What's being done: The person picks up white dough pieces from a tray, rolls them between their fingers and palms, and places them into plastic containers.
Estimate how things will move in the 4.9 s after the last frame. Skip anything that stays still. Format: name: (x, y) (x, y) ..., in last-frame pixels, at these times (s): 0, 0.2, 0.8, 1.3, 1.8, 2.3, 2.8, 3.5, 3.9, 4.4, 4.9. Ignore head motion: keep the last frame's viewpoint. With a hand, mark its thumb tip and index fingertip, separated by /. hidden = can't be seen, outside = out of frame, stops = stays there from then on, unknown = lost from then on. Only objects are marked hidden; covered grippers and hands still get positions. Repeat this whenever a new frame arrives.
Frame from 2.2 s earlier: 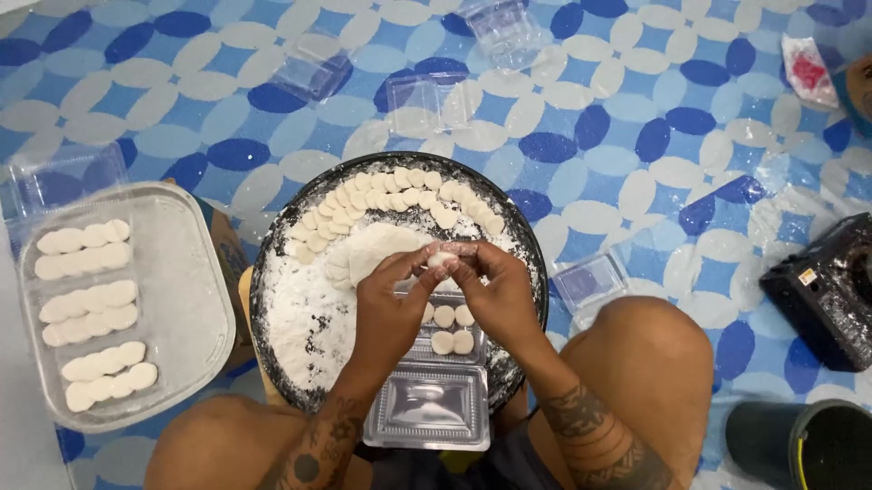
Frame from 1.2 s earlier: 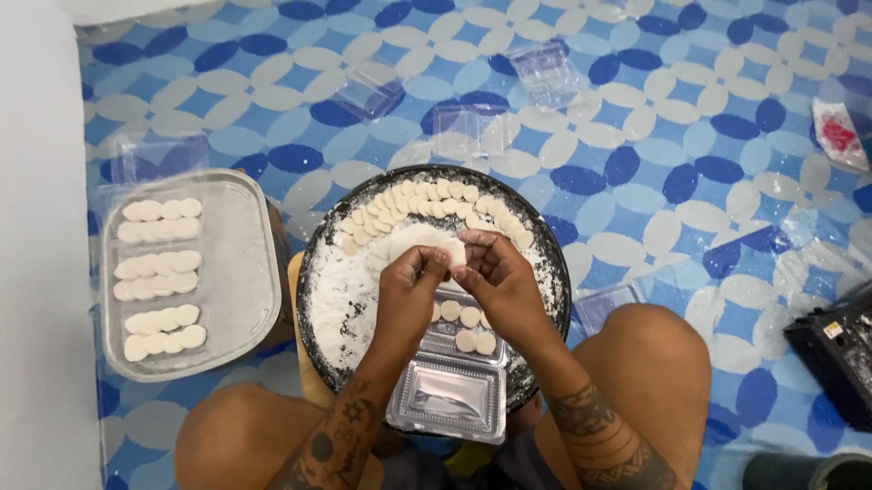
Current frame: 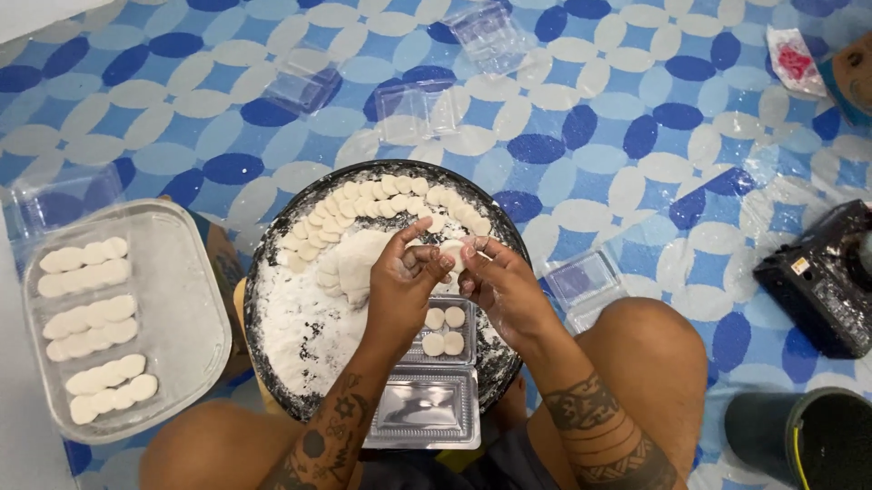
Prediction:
white dough disc: (452, 256) (453, 260) (436, 245) (440, 251) (438, 247) (451, 255) (436, 257) (440, 261) (436, 258) (450, 244) (443, 253)
left hand: (450, 257)/(427, 223) (463, 277)/(445, 234) (440, 260)/(426, 238) (434, 259)/(433, 241) (435, 261)/(434, 256) (443, 255)/(446, 258) (432, 255)/(435, 265) (446, 274)/(442, 249) (443, 267)/(438, 261) (448, 275)/(428, 224) (437, 260)/(434, 235)
right hand: (466, 250)/(460, 249) (466, 253)/(459, 258) (439, 245)/(441, 240) (448, 244)/(441, 225) (448, 255)/(450, 235) (465, 261)/(464, 239) (445, 274)/(443, 253) (447, 272)/(442, 229) (445, 261)/(446, 241) (458, 247)/(455, 232) (452, 255)/(446, 254)

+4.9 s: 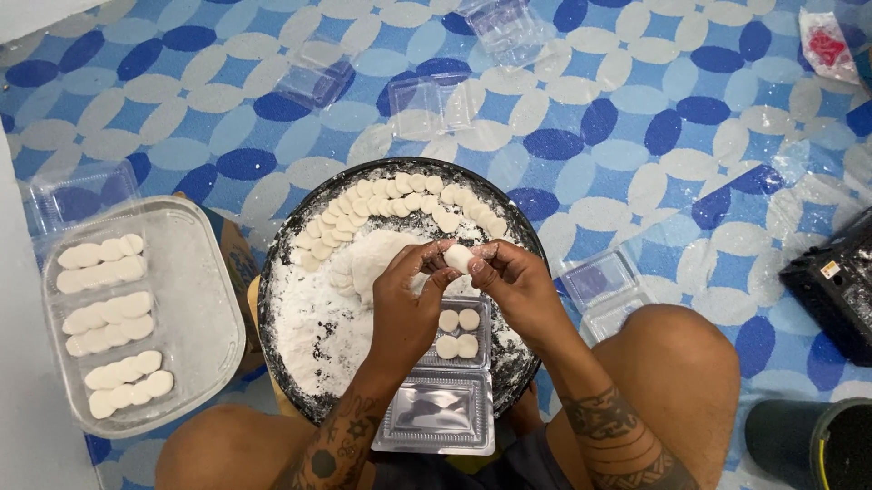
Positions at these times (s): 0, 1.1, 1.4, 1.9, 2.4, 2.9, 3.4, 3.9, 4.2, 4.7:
white dough disc: (459, 257) (472, 249) (464, 256) (459, 262) (449, 277) (459, 274) (459, 272) (455, 264) (457, 261) (447, 261)
left hand: (454, 265)/(451, 239) (460, 268)/(452, 254) (463, 272)/(454, 246) (463, 281)/(445, 254) (456, 280)/(451, 261) (462, 284)/(456, 256) (458, 280)/(454, 260) (458, 286)/(447, 252) (451, 278)/(449, 257) (434, 260)/(445, 262)
right hand: (469, 259)/(462, 257) (474, 256)/(465, 237) (470, 265)/(472, 231) (469, 261)/(459, 259) (448, 290)/(456, 231) (454, 280)/(473, 231) (454, 280)/(465, 236) (452, 272)/(461, 235) (461, 264)/(465, 250) (447, 276)/(450, 241)

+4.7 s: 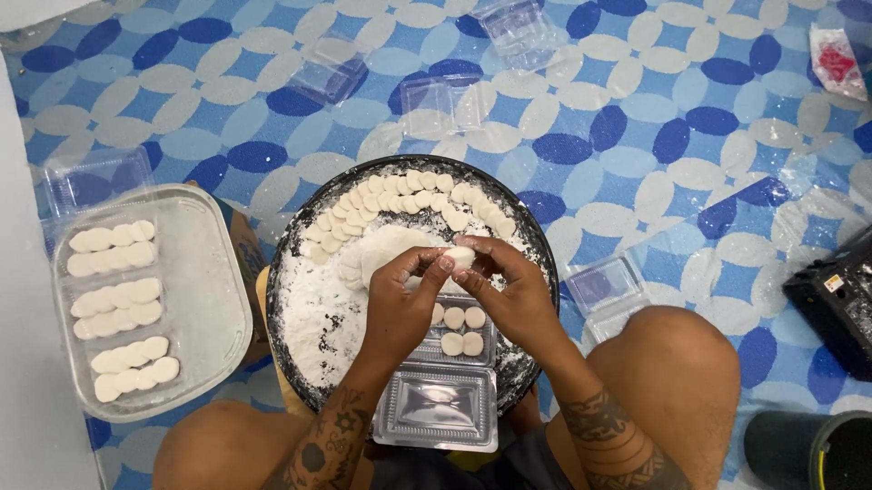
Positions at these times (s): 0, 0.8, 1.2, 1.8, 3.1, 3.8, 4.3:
left hand: (447, 256)/(456, 258) (443, 247)/(446, 257) (450, 243)/(456, 255) (443, 236)/(456, 250) (445, 258)/(447, 262) (449, 248)/(453, 260) (440, 255)/(452, 262)
right hand: (458, 273)/(462, 238) (456, 260)/(449, 230) (459, 248)/(438, 235) (465, 247)/(458, 235) (462, 266)/(464, 233) (458, 251)/(452, 234) (465, 260)/(474, 236)

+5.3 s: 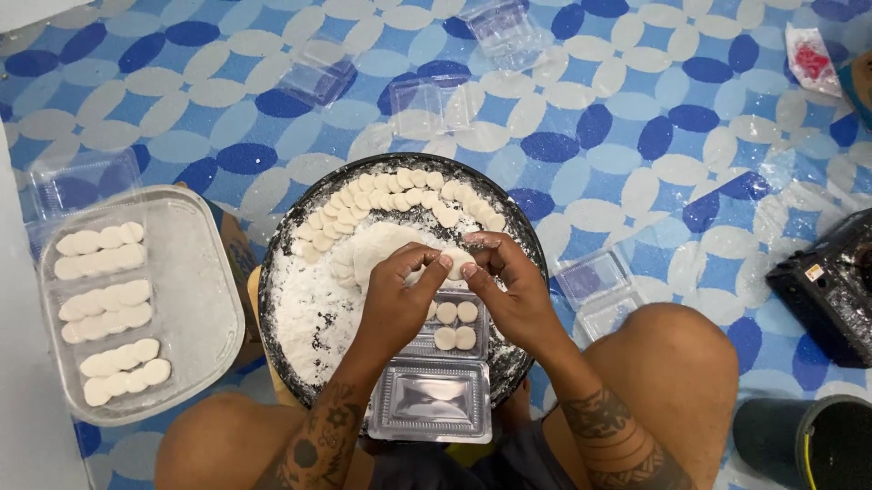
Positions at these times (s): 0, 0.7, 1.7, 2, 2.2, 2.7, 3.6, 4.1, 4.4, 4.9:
white dough disc: (458, 263) (466, 267) (465, 257) (462, 267) (462, 266) (461, 262) (458, 255) (456, 245) (439, 245) (425, 251)
left hand: (446, 259)/(455, 274) (469, 282)/(459, 253) (456, 256)/(457, 253) (456, 256)/(458, 260) (451, 254)/(456, 262) (455, 259)/(458, 270) (458, 275)/(449, 237) (442, 257)/(437, 243) (426, 250)/(428, 253) (411, 249)/(416, 257)
right hand: (471, 267)/(468, 239) (468, 273)/(478, 229) (470, 265)/(466, 236) (468, 280)/(470, 232) (468, 280)/(468, 237) (465, 275)/(458, 244) (467, 255)/(459, 233) (457, 253)/(467, 228) (447, 257)/(452, 233) (435, 260)/(436, 234)

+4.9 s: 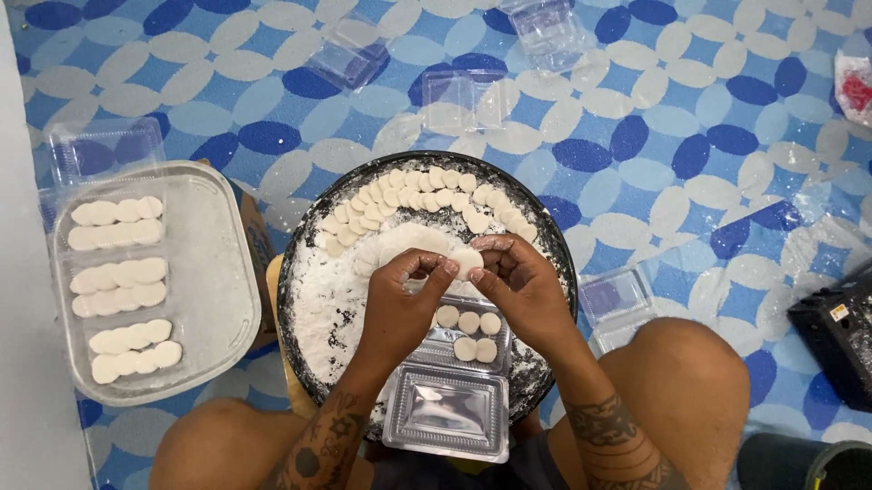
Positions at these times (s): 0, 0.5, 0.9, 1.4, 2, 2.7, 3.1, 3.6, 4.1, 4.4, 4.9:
white dough disc: (465, 263) (479, 261) (482, 269) (495, 275) (482, 267) (480, 272) (484, 276) (490, 270) (501, 272) (498, 292) (498, 302)
left hand: (453, 261)/(455, 269) (474, 289)/(455, 249) (480, 286)/(484, 251) (488, 267)/(489, 269) (488, 266)/(475, 267) (479, 270)/(474, 282) (479, 272)/(473, 282) (477, 269)/(480, 282) (496, 281)/(489, 294) (489, 292)/(486, 306) (491, 312)/(487, 318)
right hand: (473, 273)/(475, 245) (491, 262)/(489, 241) (487, 270)/(485, 249) (496, 278)/(491, 252) (487, 273)/(487, 262) (484, 280)/(487, 248) (490, 285)/(488, 254) (500, 271)/(497, 250) (497, 277)/(492, 250) (506, 289)/(491, 264) (506, 306)/(509, 266)

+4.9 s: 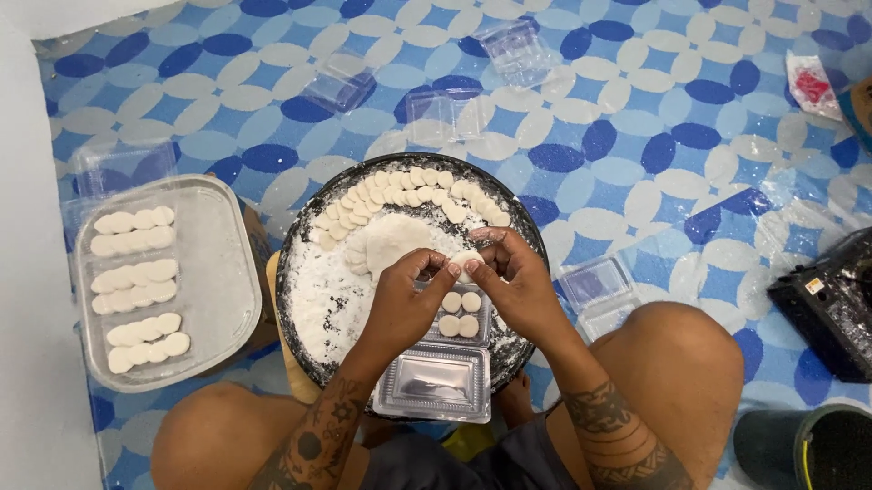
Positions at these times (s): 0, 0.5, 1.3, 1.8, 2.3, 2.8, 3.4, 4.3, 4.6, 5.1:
white dough disc: (465, 263) (454, 265) (442, 286) (436, 327) hidden hidden hidden (435, 322) stops
white dough disc: (455, 211) (455, 211) (455, 211) (455, 211) (455, 211) (455, 211) (456, 216) (438, 226) (455, 223) (471, 234)
left hand: (456, 268)/(455, 277) (462, 288)/(451, 250) (439, 288)/(435, 286) (427, 327)/(426, 320) (433, 337)/(433, 326) (446, 324)/(435, 323) (446, 296)/(437, 292) (432, 242)/(434, 229) (453, 237)/(452, 221) (471, 251)/(458, 251)
right hand: (472, 266)/(474, 234) (460, 266)/(460, 246) (446, 293)/(445, 281) (452, 332)/(442, 322) (456, 299)/(454, 289) (465, 237)/(466, 223) (456, 237)/(462, 220) (435, 238)/(430, 232) (457, 234)/(450, 227) (473, 237)/(464, 236)

